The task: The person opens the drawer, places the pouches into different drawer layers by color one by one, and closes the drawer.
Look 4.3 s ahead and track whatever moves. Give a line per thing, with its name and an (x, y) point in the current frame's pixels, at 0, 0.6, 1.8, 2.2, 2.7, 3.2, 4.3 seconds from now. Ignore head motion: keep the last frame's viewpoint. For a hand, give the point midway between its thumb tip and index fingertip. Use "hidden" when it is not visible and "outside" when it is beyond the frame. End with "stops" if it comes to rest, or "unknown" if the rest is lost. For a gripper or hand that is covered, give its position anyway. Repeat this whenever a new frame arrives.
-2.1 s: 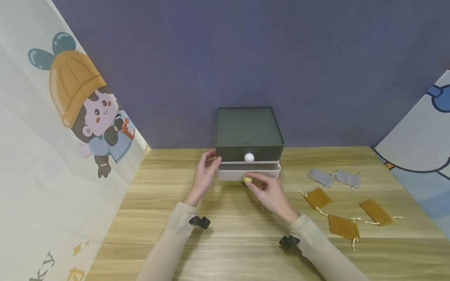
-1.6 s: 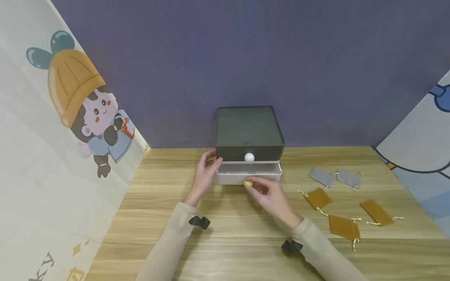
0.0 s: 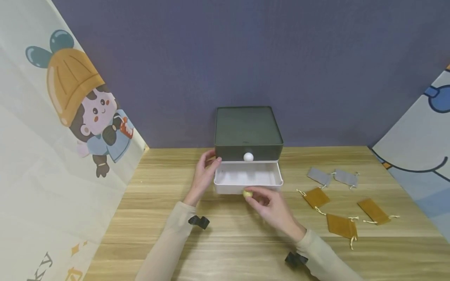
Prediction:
white drawer with yellow knob: (248, 178) (249, 180) (254, 167) stops
orange drawstring pouch: (316, 197) (316, 197) (316, 197) (316, 197) (316, 197) (316, 197) (318, 178)
right hand: (247, 197) (248, 200) (292, 174) (305, 169) (312, 174) (318, 184) (320, 187)

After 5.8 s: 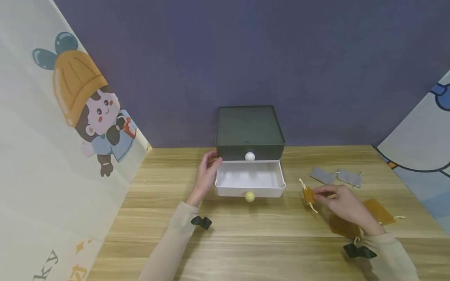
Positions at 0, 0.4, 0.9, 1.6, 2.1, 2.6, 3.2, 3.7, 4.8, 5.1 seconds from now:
orange drawstring pouch: (311, 195) (311, 184) (304, 180) (287, 174) (274, 157) (257, 167) (251, 168) (252, 171) stops
left hand: (220, 155) (219, 152) (219, 152) (219, 152) (221, 145) (217, 150) stops
right hand: (316, 197) (317, 186) (311, 181) (294, 175) (281, 157) (263, 167) (258, 168) (259, 168) (280, 165) (285, 170)

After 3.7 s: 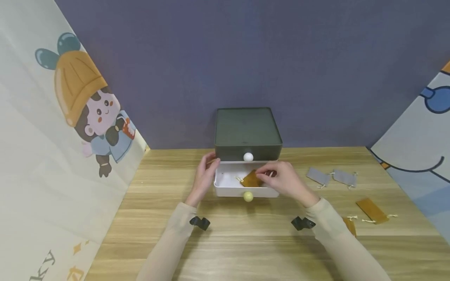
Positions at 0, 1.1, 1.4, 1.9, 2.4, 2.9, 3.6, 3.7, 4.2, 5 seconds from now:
orange drawstring pouch: (349, 226) (349, 226) (349, 226) (349, 226) (349, 226) (349, 226) (349, 226) (349, 226) (349, 226) (334, 221)
right hand: (260, 177) (280, 175) (284, 180) (291, 186) (293, 195) (301, 204) (317, 208) (323, 209) (339, 216) (343, 224)

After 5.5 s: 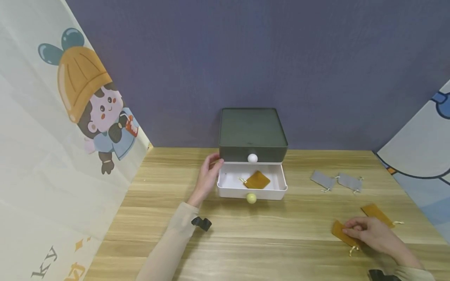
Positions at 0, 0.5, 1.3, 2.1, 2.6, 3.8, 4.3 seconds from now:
orange drawstring pouch: (345, 233) (344, 233) (342, 228) (332, 227) (328, 221) (313, 209) (303, 205)
right hand: (347, 231) (348, 230) (346, 224) (337, 222) (334, 216) (319, 205) (311, 202)

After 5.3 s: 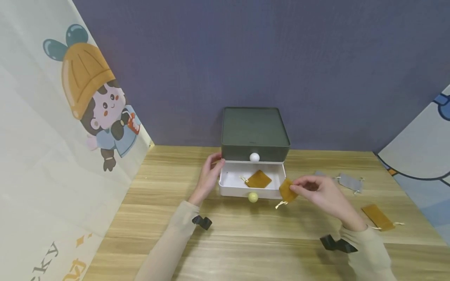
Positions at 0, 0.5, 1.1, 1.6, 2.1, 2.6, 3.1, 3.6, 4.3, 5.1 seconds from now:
orange drawstring pouch: (288, 190) (283, 186) (273, 177) (265, 174) (260, 177) (260, 176) (259, 176) (260, 175) (255, 174) (254, 175)
right hand: (295, 189) (289, 184) (280, 177) (277, 171) (269, 176) (268, 177) (268, 177) (269, 178) (261, 179) (266, 180)

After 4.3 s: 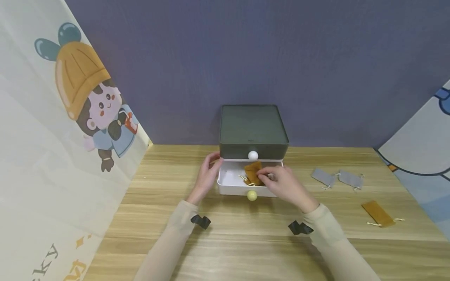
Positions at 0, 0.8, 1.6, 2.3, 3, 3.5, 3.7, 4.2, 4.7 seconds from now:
right hand: (260, 177) (265, 178) (284, 178) (309, 189) (350, 196) (372, 203) (377, 207) (393, 211) (385, 219)

